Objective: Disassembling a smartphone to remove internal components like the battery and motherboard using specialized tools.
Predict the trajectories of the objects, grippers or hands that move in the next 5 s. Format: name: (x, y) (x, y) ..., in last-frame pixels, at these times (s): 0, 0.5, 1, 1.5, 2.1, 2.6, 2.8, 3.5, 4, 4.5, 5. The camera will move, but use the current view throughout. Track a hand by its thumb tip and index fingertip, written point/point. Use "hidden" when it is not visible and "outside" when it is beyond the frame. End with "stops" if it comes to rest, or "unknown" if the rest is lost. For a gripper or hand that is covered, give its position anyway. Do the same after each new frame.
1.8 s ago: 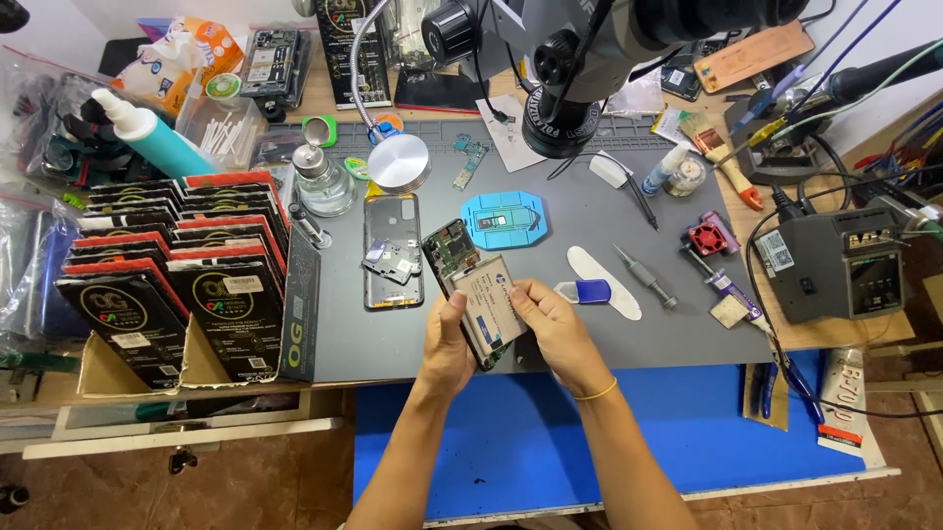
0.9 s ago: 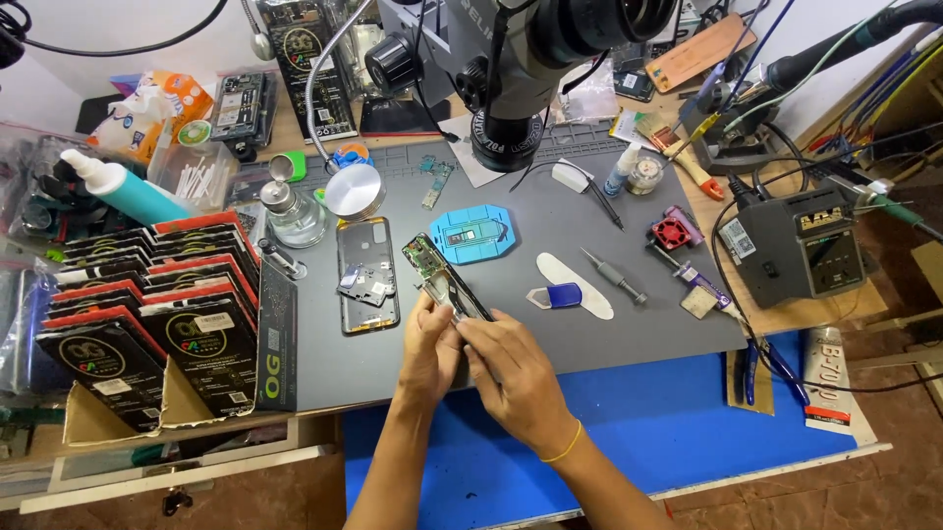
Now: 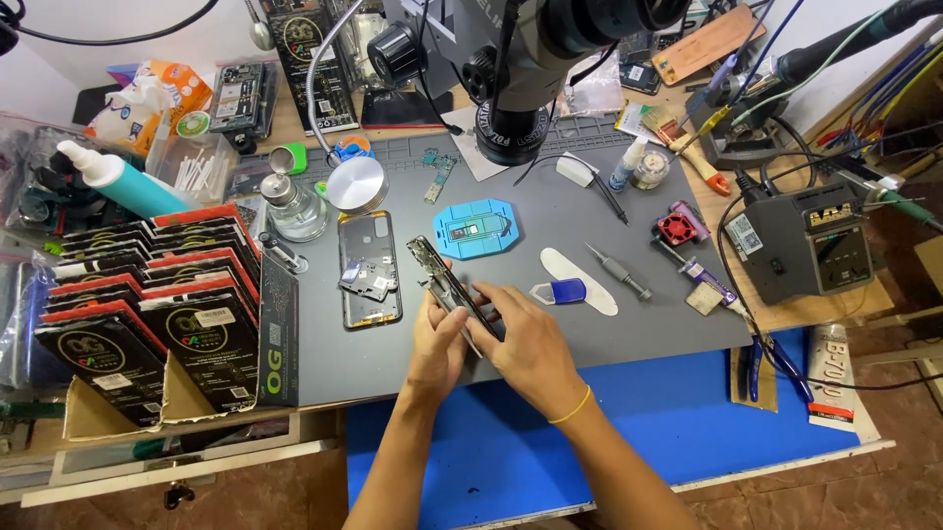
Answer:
opened smartphone chassis with green circuit board: (452, 291) (452, 286) (454, 282) (468, 279) (477, 276) (485, 276) (490, 274) (499, 271) stops
flat silver phone battery: (446, 308) (448, 311) (450, 312) (449, 312) (458, 306) (465, 300) (468, 298) (464, 293) (465, 295) (452, 295) (447, 311)
left hand: (466, 309)/(455, 264) (462, 314)/(458, 278) (464, 315)/(460, 273) (455, 324)/(460, 276) (462, 316)/(455, 267) (471, 298)/(472, 268) (474, 299)/(481, 272) (476, 304)/(477, 272) (475, 313)/(470, 272) (473, 307)/(438, 270) (464, 325)/(429, 279)
right hand: (468, 319)/(474, 287) (466, 317)/(474, 313) (469, 308)/(489, 324) (483, 306)/(505, 317) (483, 296)/(492, 296) (488, 298)/(502, 295) (491, 295)/(507, 295) (496, 293)/(512, 292) (496, 291)/(510, 289) (500, 291)/(511, 292) (499, 292)/(511, 297)

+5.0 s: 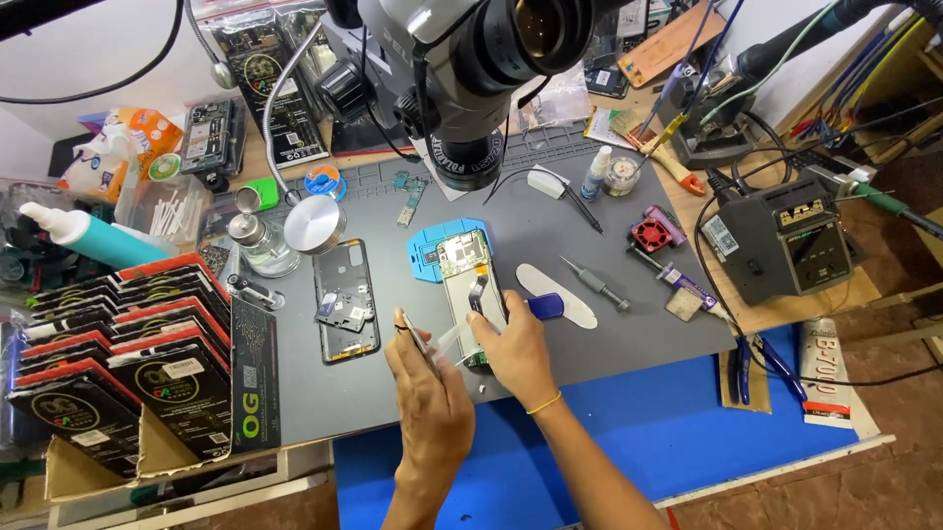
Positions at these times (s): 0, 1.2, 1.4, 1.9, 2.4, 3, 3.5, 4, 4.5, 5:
opened smartphone chassis with green circuit board: (473, 293) (479, 288) (480, 288) (505, 281) stops
flat silver phone battery: (418, 343) outside (225, 463) (411, 333) (422, 323) (420, 311) (405, 316) (410, 319) (406, 318) (400, 318)
thin white adhesive strip: hidden hidden hidden hidden hidden hidden (448, 371) (449, 336) (444, 342) hidden
left hand: (436, 356)/(398, 311) outside (254, 479)/(186, 388) (386, 318)/(426, 280) (400, 304)/(437, 274) (418, 300)/(438, 276) (383, 297)/(404, 265) (395, 302)/(414, 269) (389, 302)/(407, 267) (382, 301)/(402, 272)
right hand: (474, 315)/(489, 319) (479, 306)/(490, 302) (480, 307)/(487, 298) (522, 285)/(528, 258) (518, 279)/(524, 264) (438, 317)/(444, 318) (473, 393)/(474, 400) (464, 346)/(463, 342) (449, 346)/(454, 344) (437, 441)/(440, 442)

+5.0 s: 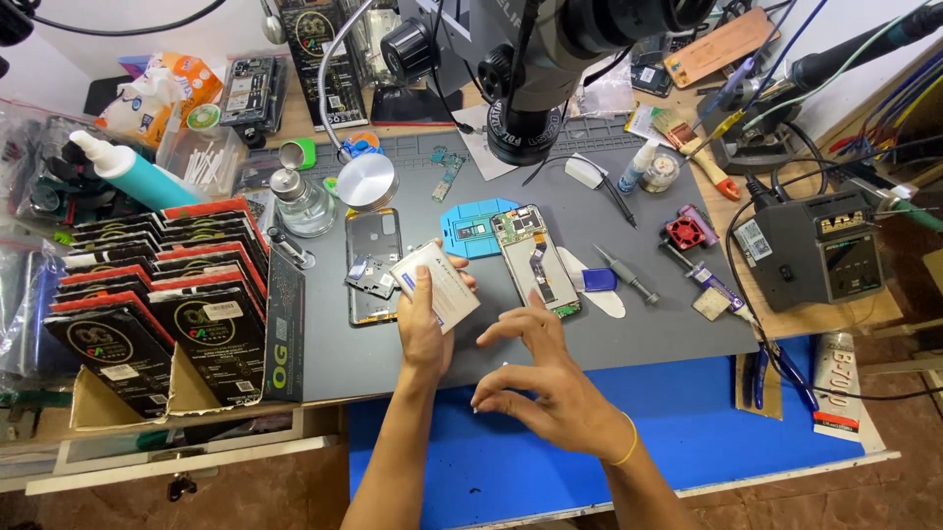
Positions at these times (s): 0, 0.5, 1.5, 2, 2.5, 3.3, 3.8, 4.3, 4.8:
opened smartphone chassis with green circuit board: (536, 264) (536, 264) (536, 264) (536, 264) (536, 264) (534, 266) (529, 262) (490, 271) (488, 273)
flat silver phone battery: (435, 287) (437, 287) (448, 268) (419, 281) (415, 288) stops
left hand: (420, 267)/(439, 243) (442, 268)/(452, 252) (486, 281)/(424, 243) (443, 283)/(396, 255) (435, 290)/(388, 261) (461, 293)/(470, 280) (464, 290)/(471, 272) (497, 308)/(478, 257) (493, 305)/(471, 255)
right hand: (476, 403)/(476, 405) (604, 283)/(601, 274) (597, 277)/(601, 296) (598, 277)/(592, 301) (599, 278)/(597, 278) (548, 285)/(577, 265) (561, 256)/(564, 259) (526, 271)/(522, 275) (487, 296)/(483, 294)

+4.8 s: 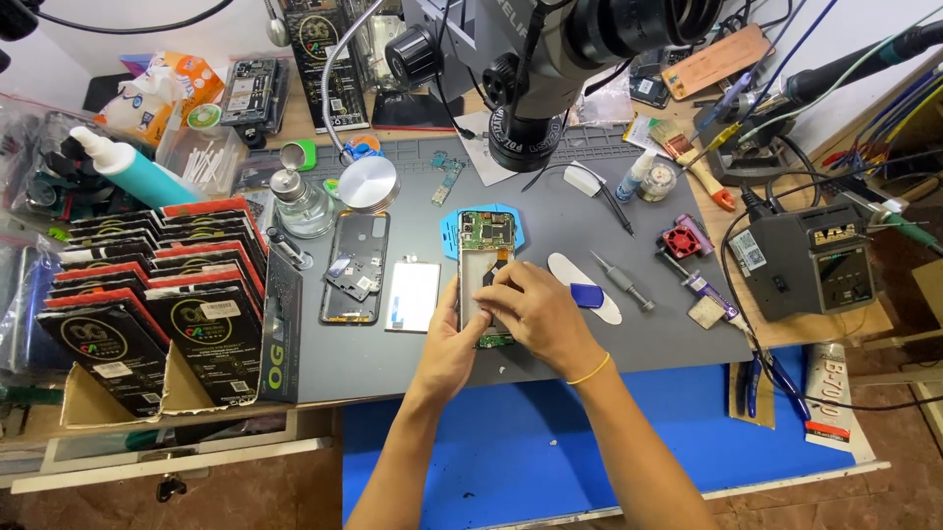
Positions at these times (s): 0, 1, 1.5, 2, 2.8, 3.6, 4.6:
opened smartphone chassis with green circuit board: (486, 277) (474, 278) (470, 281) (473, 280) (469, 295) (473, 300) (476, 304)
left hand: (491, 308)/(471, 258) (478, 302)/(460, 261) (473, 291)/(463, 270) (482, 295)/(470, 270) (474, 294)/(464, 276) (479, 299)/(479, 274) (481, 294)/(479, 275)
right hand: (485, 300)/(482, 298) (494, 293)/(492, 292) (503, 291)/(499, 293) (544, 277)/(542, 276) (493, 289)/(486, 282) (491, 285)/(491, 284) (496, 284)/(499, 286)

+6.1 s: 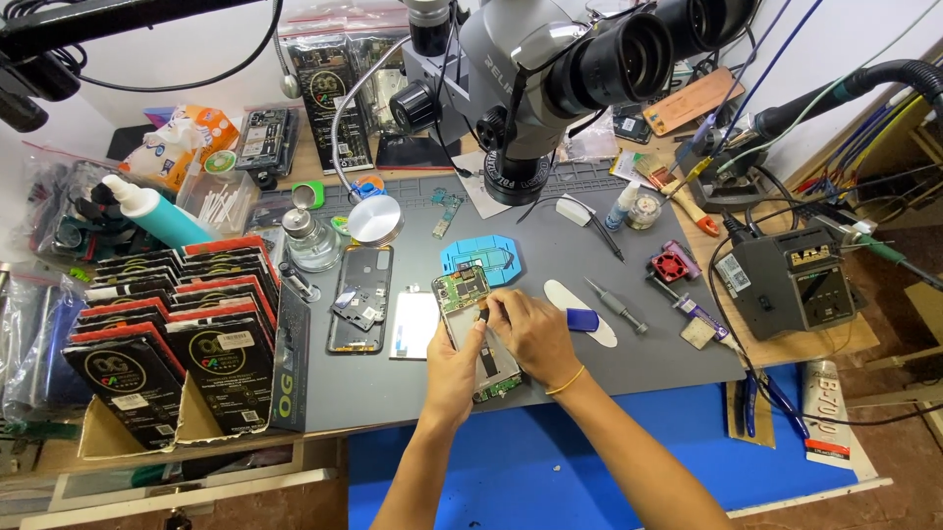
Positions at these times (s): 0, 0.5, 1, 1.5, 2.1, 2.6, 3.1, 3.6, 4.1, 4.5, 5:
right hand: (490, 304)/(492, 299) (540, 302)/(527, 291) (558, 333)/(546, 343) (558, 319)/(552, 322) (553, 322)/(527, 310) (555, 335)/(543, 345) (562, 320)/(550, 339) (535, 316)/(536, 324) (550, 320)/(543, 302) (547, 317)/(540, 304) (548, 318)/(543, 319)

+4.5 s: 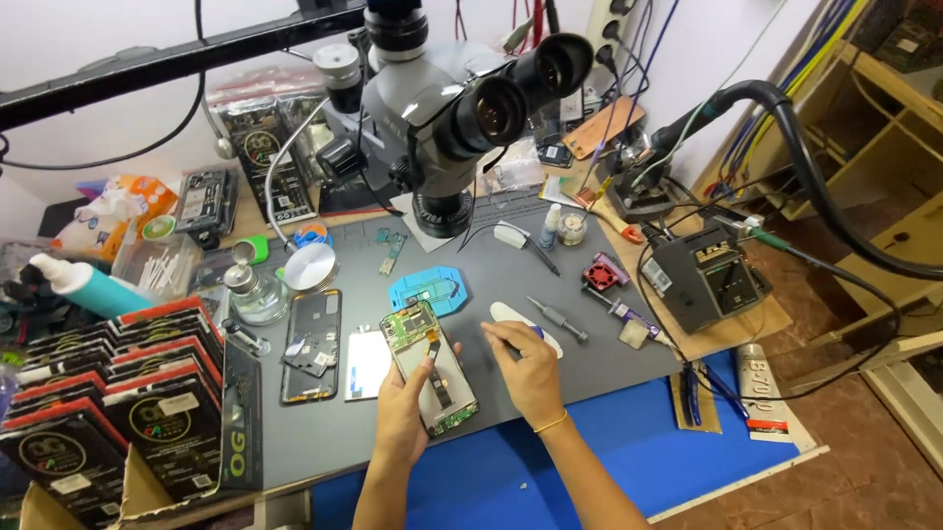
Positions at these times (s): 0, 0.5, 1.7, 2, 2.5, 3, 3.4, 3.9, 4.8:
opened smartphone chassis with green circuit board: (429, 368) (429, 368) (432, 347) (435, 351) (445, 356) (447, 354) (449, 354) (449, 358) (425, 329)
left hand: (429, 357)/(433, 332) (429, 355)/(434, 333) (432, 350)/(437, 322) (439, 356)/(438, 329) (444, 362)/(447, 335) (451, 363)/(452, 331) (453, 363)/(459, 340) (448, 362)/(451, 334) (392, 321)/(422, 297)
right hand: (491, 338)/(484, 326) (493, 339)/(489, 340) (472, 355)/(474, 343) (459, 337)/(465, 339) (467, 317)/(461, 316) (467, 318)/(468, 324) (471, 318)/(470, 326) (468, 317)/(467, 321) (471, 328)/(466, 310)

